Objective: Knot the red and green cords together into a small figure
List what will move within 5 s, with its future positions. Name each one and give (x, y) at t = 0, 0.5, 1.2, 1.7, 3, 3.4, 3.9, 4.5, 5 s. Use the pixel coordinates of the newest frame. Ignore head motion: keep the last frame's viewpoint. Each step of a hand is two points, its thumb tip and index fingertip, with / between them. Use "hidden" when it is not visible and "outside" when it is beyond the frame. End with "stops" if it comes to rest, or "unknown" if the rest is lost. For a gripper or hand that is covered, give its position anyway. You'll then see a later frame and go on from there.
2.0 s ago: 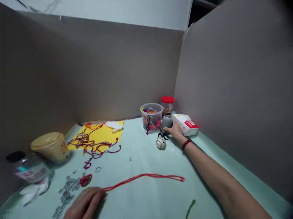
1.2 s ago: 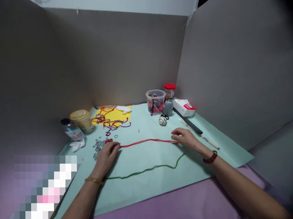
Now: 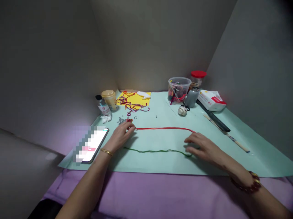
red cord: (165, 128) (165, 128) (163, 127) (163, 125) (157, 119) (161, 117) (155, 123) (146, 125) (160, 123)
red cord: (165, 128) (165, 128) (163, 127) (164, 125) (158, 118) (163, 115) (157, 120) (148, 121) (163, 119)
green cord: (158, 151) (163, 144) (168, 142) stops
left hand: (135, 128)/(135, 130) (127, 143)/(125, 147) (156, 123)/(157, 126) (162, 124)/(162, 127) (141, 115)/(140, 119) (136, 114)/(134, 119) (140, 118)/(139, 123) (132, 124)/(130, 127) (159, 121)/(160, 125)
right hand: (188, 145)/(185, 143) (199, 147)/(200, 150) (171, 124)/(170, 125) (166, 124)/(166, 126) (176, 123)/(175, 125) (188, 119)/(188, 122) (171, 120)/(168, 120) (162, 126)/(161, 128) (162, 125)/(162, 127)

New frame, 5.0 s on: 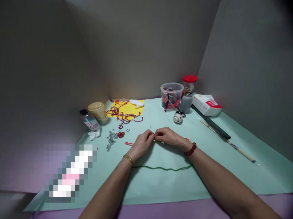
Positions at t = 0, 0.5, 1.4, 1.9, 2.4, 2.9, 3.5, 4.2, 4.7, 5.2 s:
red cord: (155, 137) (154, 139) (152, 128) (160, 119) (171, 125) (168, 122) (170, 132) (177, 152) (170, 154) (170, 154)
red cord: (155, 138) (153, 140) (151, 139) (151, 139) (151, 139) (151, 139) (151, 139) (155, 143) (149, 134) (163, 128)
left hand: (154, 135)/(155, 139) (153, 139)/(153, 143) (149, 133)/(151, 136) (150, 133)/(151, 136) (170, 141)/(167, 145) (160, 133)/(159, 137) (164, 143)/(163, 146) (151, 144)/(152, 146) (152, 134)/(152, 136) (162, 135)/(162, 141)
right hand: (157, 138)/(158, 140) (157, 138)/(155, 140) (158, 127)/(158, 128) (169, 114)/(171, 114) (173, 111)/(175, 110) (178, 107)/(180, 108) (174, 109)/(179, 112) (151, 157)/(150, 161) (154, 132)/(155, 136) (167, 112)/(169, 116)

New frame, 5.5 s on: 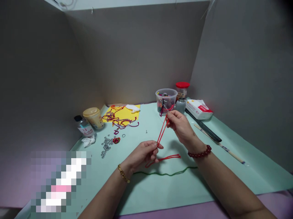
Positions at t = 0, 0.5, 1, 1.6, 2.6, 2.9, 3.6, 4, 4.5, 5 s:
red cord: (166, 158) (166, 158) (166, 158) (162, 160) (146, 151) (147, 152) (146, 140) (145, 145) (149, 135) (157, 141)
red cord: (162, 131) (162, 128) (161, 130) (177, 150) (152, 158) (155, 160) (152, 153) (154, 153) (154, 151) (159, 147)
left hand: (160, 144)/(162, 149) (155, 139)/(154, 144) (155, 141)/(154, 145) (148, 168)/(147, 169) (144, 135)/(146, 132) (148, 135)/(148, 138) (147, 133)/(149, 134) (149, 134)/(150, 140) (149, 137)/(153, 132) (154, 137)/(161, 131)
right hand: (166, 114)/(168, 117) (173, 110)/(174, 114) (175, 107)/(175, 113) (160, 127)/(163, 131) (146, 141)/(149, 148) (147, 140)/(149, 147) (148, 134)/(145, 128) (147, 134)/(143, 131) (149, 131)/(146, 135) (153, 127)/(152, 134)

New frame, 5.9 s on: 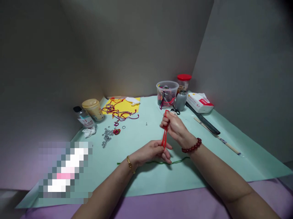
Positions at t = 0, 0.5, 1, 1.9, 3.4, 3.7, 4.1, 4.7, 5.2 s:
red cord: (164, 135) (159, 132) (153, 136) (136, 130) hidden hidden hidden hidden hidden
red cord: (166, 135) (161, 132) (156, 141) (177, 130) (164, 143) stops
green cord ring: hidden hidden hidden hidden (115, 134) (116, 134) (114, 132) (110, 130) hidden
left hand: (168, 150)/(172, 150) (157, 132)/(161, 136) (148, 127)/(149, 123) (132, 117)/(132, 122) (109, 124)/(112, 126) (117, 133)/(116, 134) (112, 131)/(112, 133) (110, 128)/(110, 129) (113, 131)/(113, 134)
right hand: (162, 110)/(166, 116) (156, 115)/(158, 121) (146, 125)/(144, 130) (169, 117)/(170, 124) (152, 144)/(154, 151) stops

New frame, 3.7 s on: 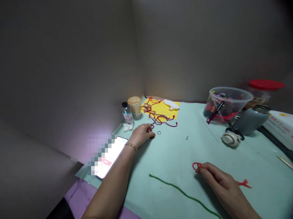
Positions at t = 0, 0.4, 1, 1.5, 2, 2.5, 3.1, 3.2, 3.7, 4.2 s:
red cord: (220, 175) (219, 175) (219, 174) (218, 174) (220, 174) (221, 174) (231, 179) (230, 180) (228, 178) (232, 178)
maroon cord ring: hidden hidden hidden hidden (152, 126) (152, 123) (192, 143) (191, 145) (188, 146) (189, 147)
green cord ring: (152, 135) (151, 132) (147, 128) hidden hidden hidden (147, 126) stops
left hand: (153, 134)/(152, 134) (149, 130)/(149, 132) (147, 126)/(147, 127) (150, 131)/(149, 133) (154, 129)/(154, 128) (154, 123)/(152, 124) (204, 150)/(195, 147) (202, 151)/(192, 148) (195, 152)/(187, 152) (190, 146)/(187, 147)
right hand: (199, 170)/(196, 175) (199, 170)/(197, 177) (199, 171)/(197, 177) (199, 171)/(196, 177) (199, 170)/(197, 179) (199, 166)/(199, 176) (199, 145)/(194, 151) (198, 148)/(193, 153) (193, 151)/(194, 161) (195, 150)/(196, 159)

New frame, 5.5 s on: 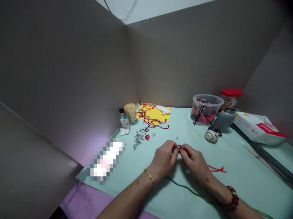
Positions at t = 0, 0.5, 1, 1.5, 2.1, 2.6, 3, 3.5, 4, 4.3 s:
red cord: (206, 165) (206, 165) (205, 165) (201, 163) (202, 162) (204, 162) stops
maroon cord ring: (179, 147) (179, 148) (176, 146) (151, 137) stops
green cord ring: (142, 130) (142, 130) (142, 130) (142, 130) (148, 128) (179, 146) (176, 150) (176, 151) (181, 144) (181, 142)
left hand: (177, 150)/(179, 153) (175, 149)/(177, 152) (173, 145)/(174, 143) (139, 126)/(140, 126) (148, 129)/(148, 129) (176, 145)/(175, 143) (173, 146)/(174, 149) (174, 148)/(174, 148) (177, 144)/(177, 146) (178, 144)/(178, 145)
right hand: (180, 150)/(182, 157) (180, 150)/(182, 157) (178, 150)/(179, 157) (179, 150)/(179, 158) (179, 147)/(177, 155) (181, 146)/(179, 152) (176, 150)/(176, 156) (175, 151)/(178, 158) (181, 146)/(181, 153) (181, 146)/(179, 151)

